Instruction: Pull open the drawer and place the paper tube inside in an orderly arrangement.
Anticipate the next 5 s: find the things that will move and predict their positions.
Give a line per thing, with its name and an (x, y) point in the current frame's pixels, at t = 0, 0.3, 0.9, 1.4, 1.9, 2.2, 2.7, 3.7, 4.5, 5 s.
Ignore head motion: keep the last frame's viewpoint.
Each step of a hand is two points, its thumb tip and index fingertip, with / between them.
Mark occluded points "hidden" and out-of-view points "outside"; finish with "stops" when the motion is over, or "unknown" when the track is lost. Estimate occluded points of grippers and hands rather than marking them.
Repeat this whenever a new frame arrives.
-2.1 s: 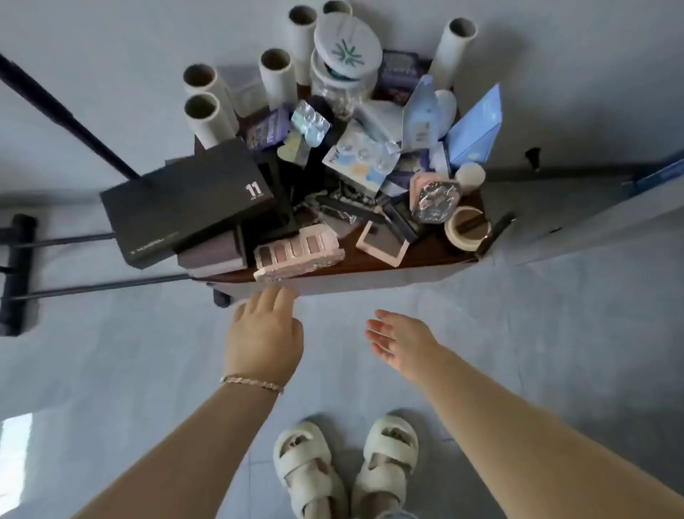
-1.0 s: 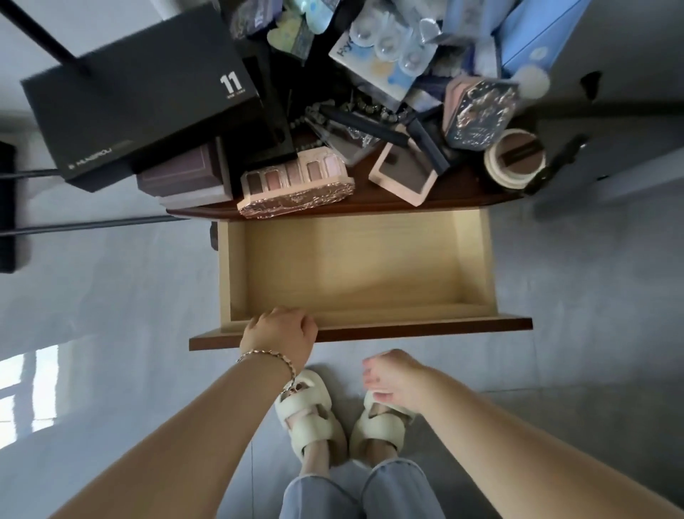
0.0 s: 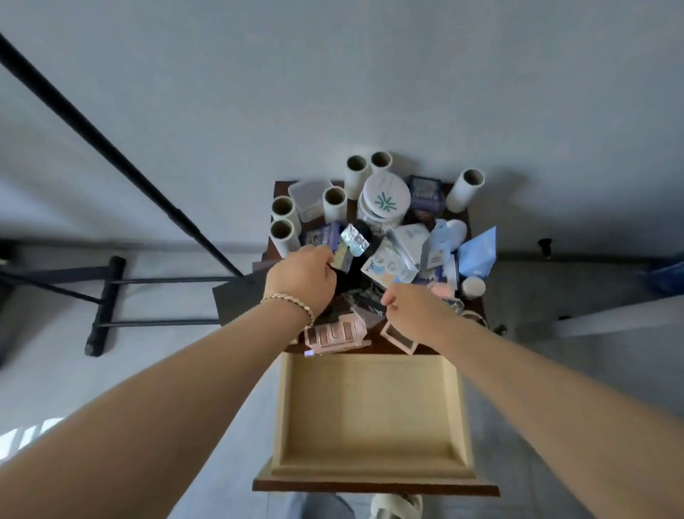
white paper tube: (285, 211) (282, 210) (276, 207) (326, 273) (369, 422) hidden hidden (307, 393) stops
white paper tube: (285, 238) (283, 235) (278, 229) (343, 289) (401, 407) (384, 418) (341, 411) (311, 355) stops
white paper tube: (335, 205) (335, 205) (335, 195) (372, 263) (430, 399) (421, 405) (363, 392) (356, 395) (332, 356) (332, 356)
left hand: (326, 256)/(328, 254) (297, 197)/(300, 182) (269, 213)/(269, 208) (335, 265)/(316, 265) (371, 372)/(377, 381) (362, 374)/(368, 385) (331, 371)/(336, 380) (287, 388)/(276, 360) (280, 374)/(282, 363) (280, 374)/(280, 365)
right hand: (392, 304)/(379, 302) (375, 218)/(366, 216) (342, 196)/(337, 192) (346, 235)/(369, 209) (391, 401)/(399, 365) (392, 400)/(396, 379) (340, 387)/(348, 379) (352, 396)/(373, 403) (329, 372)/(327, 377) (291, 410)/(307, 403)

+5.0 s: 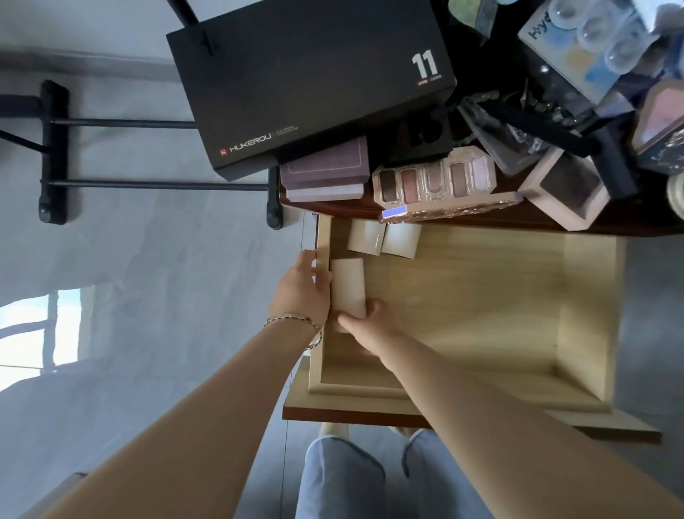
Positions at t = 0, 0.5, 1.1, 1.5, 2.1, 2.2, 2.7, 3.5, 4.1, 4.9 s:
white paper tube: (348, 288) (360, 235) (355, 237) stops
white paper tube: (367, 237) (400, 239) (390, 238) stops
white paper tube: (401, 240) (454, 248) (417, 241) (425, 240) stops
white paper tube: outside outside outside outside outside outside outside outside (395, 359) (394, 351)
white paper tube: outside outside outside outside outside outside outside hidden (418, 301) (418, 302)
white paper tube: outside outside outside outside outside outside outside outside (469, 282) (449, 243)
left hand: (321, 263)/(317, 250) (398, 266)/(432, 229) (362, 267)/(371, 221) (429, 256)/(433, 243) outside outside outside unknown
right hand: (335, 314)/(354, 304) (444, 261)/(449, 264) (416, 256)/(437, 240) (507, 283)/(487, 293) outside outside outside outside (467, 264)/(472, 241) (461, 255)/(469, 239)

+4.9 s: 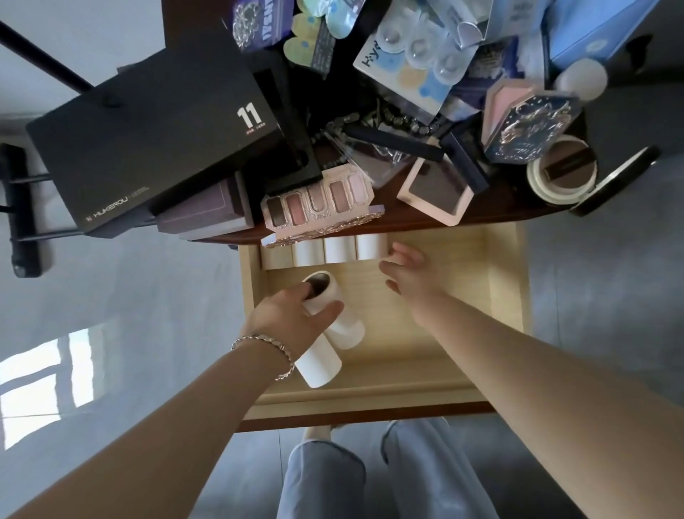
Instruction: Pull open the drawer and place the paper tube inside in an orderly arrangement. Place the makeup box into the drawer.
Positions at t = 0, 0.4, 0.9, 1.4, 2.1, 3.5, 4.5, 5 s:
white paper tube: (314, 358) (367, 337) (412, 301) (404, 340) (455, 296) (439, 237) stops
white paper tube: (335, 309) (376, 296) (444, 275) (427, 260) (407, 243) hidden (424, 240) (424, 240)
pink eyeshadow palette: (318, 204) (318, 204) (318, 204) (318, 204) (318, 204) (387, 249) (484, 289) (487, 264)
left hand: (337, 297)/(320, 285) (363, 272)/(359, 280) (399, 285)/(394, 247) (386, 319)/(376, 304) (424, 268)/(424, 246) (364, 281)/(366, 273) (466, 253)/(447, 259) (435, 273)/(451, 238)
right hand: (379, 257)/(390, 240) (404, 292)/(381, 311) (463, 277)/(447, 291) (446, 262)/(427, 273) (446, 295)/(450, 299) (366, 259)/(354, 241) (499, 306)/(485, 300) unknown

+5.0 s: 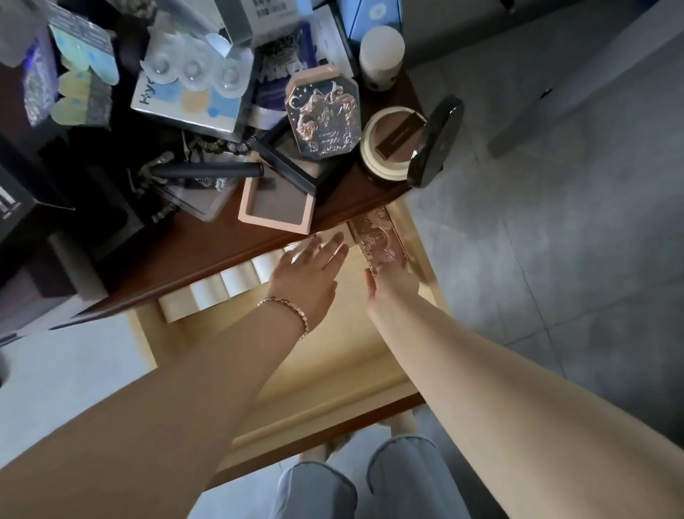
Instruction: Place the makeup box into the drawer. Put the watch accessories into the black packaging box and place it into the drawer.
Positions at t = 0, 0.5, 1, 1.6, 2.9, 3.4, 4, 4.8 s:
pink eyeshadow palette: (375, 256) (371, 231) (366, 236) stops
octagonal pink compact with ornate dark lid: (323, 112) (323, 112) (315, 99) (328, 277) (371, 229) hidden hidden hidden
black box sleeve printed with 11: (24, 198) (24, 198) (24, 198) (24, 198) (24, 198) (24, 198) (32, 232) outside
left hand: (334, 278)/(344, 238) (323, 273)/(337, 232) (287, 281)/(307, 278) (287, 257)/(330, 254) (297, 274)/(330, 224) (172, 283)/(204, 275) outside outside

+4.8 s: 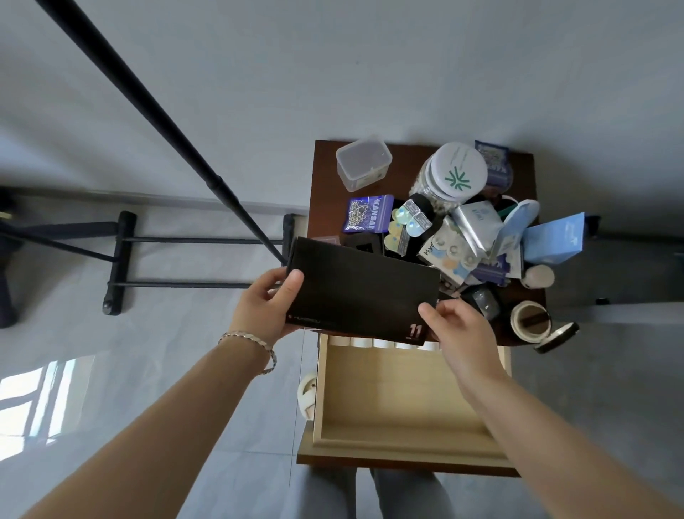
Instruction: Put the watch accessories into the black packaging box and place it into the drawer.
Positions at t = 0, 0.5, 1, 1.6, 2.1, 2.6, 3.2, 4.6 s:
black box sleeve printed with 11: (363, 291) (389, 297) (433, 308) (351, 297) (276, 286) (289, 283) (304, 298) (291, 265)
black compartment tray: hidden (284, 272) (260, 264) (312, 314) (329, 318) (348, 315) (365, 334) (347, 302)
slim black watch tool: hidden hidden hidden (420, 288) (431, 284) (378, 289) (379, 294) (367, 277)
left hand: (294, 269)/(299, 269) (281, 266)/(292, 269) (261, 254)/(270, 258) (309, 298)/(304, 300) (323, 299)/(317, 301) (330, 284)/(331, 305) (340, 302)/(341, 317) (325, 273)/(325, 287)
right hand: (418, 303)/(425, 319) (447, 310)/(458, 317) (470, 333)/(467, 335) (426, 298)/(426, 287) (422, 287)/(429, 275) (379, 296)/(379, 273) (385, 324)/(378, 292) (437, 293)/(439, 292)

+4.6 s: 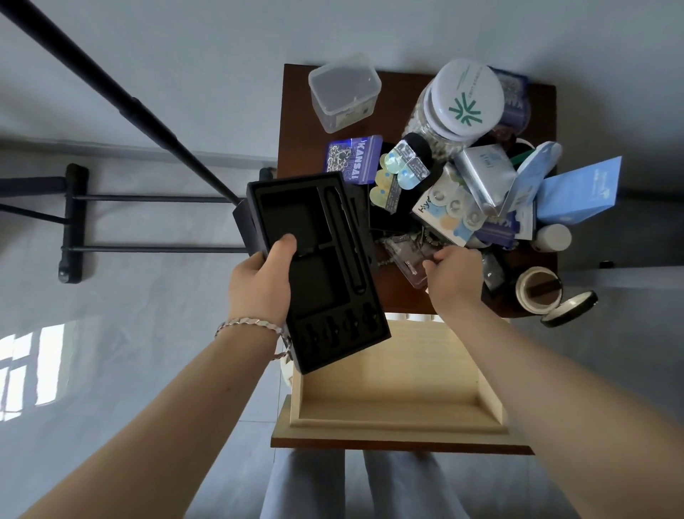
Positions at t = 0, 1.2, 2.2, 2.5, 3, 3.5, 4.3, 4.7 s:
black box sleeve printed with 11: (245, 225) (241, 239) (228, 243) (230, 240) (228, 229) (212, 237) (240, 236) (217, 268)
black compartment tray: (318, 272) (314, 285) (301, 289) (304, 288) (306, 279) (296, 263) (327, 263) (304, 252)
slim black watch tool: (344, 240) (339, 253) (327, 257) (329, 256) (332, 246) (319, 227) (354, 224) (314, 213)
small metal watch connector: hidden hidden hidden hidden hidden (373, 251) (398, 294) (383, 262)
left hand: (288, 234)/(290, 254) (283, 245)/(282, 263) (268, 250)/(271, 271) (273, 249)/(277, 270) (272, 237)/(271, 254) (264, 236)/(273, 265) (295, 239)/(296, 262) (268, 240)/(285, 276)
right hand: (432, 259)/(434, 257) (409, 250)/(409, 251) (394, 251)/(397, 254) (417, 242)/(411, 247) (407, 234)/(418, 235) (369, 255)/(371, 266) (400, 287)/(403, 288) (396, 290)/(396, 274)

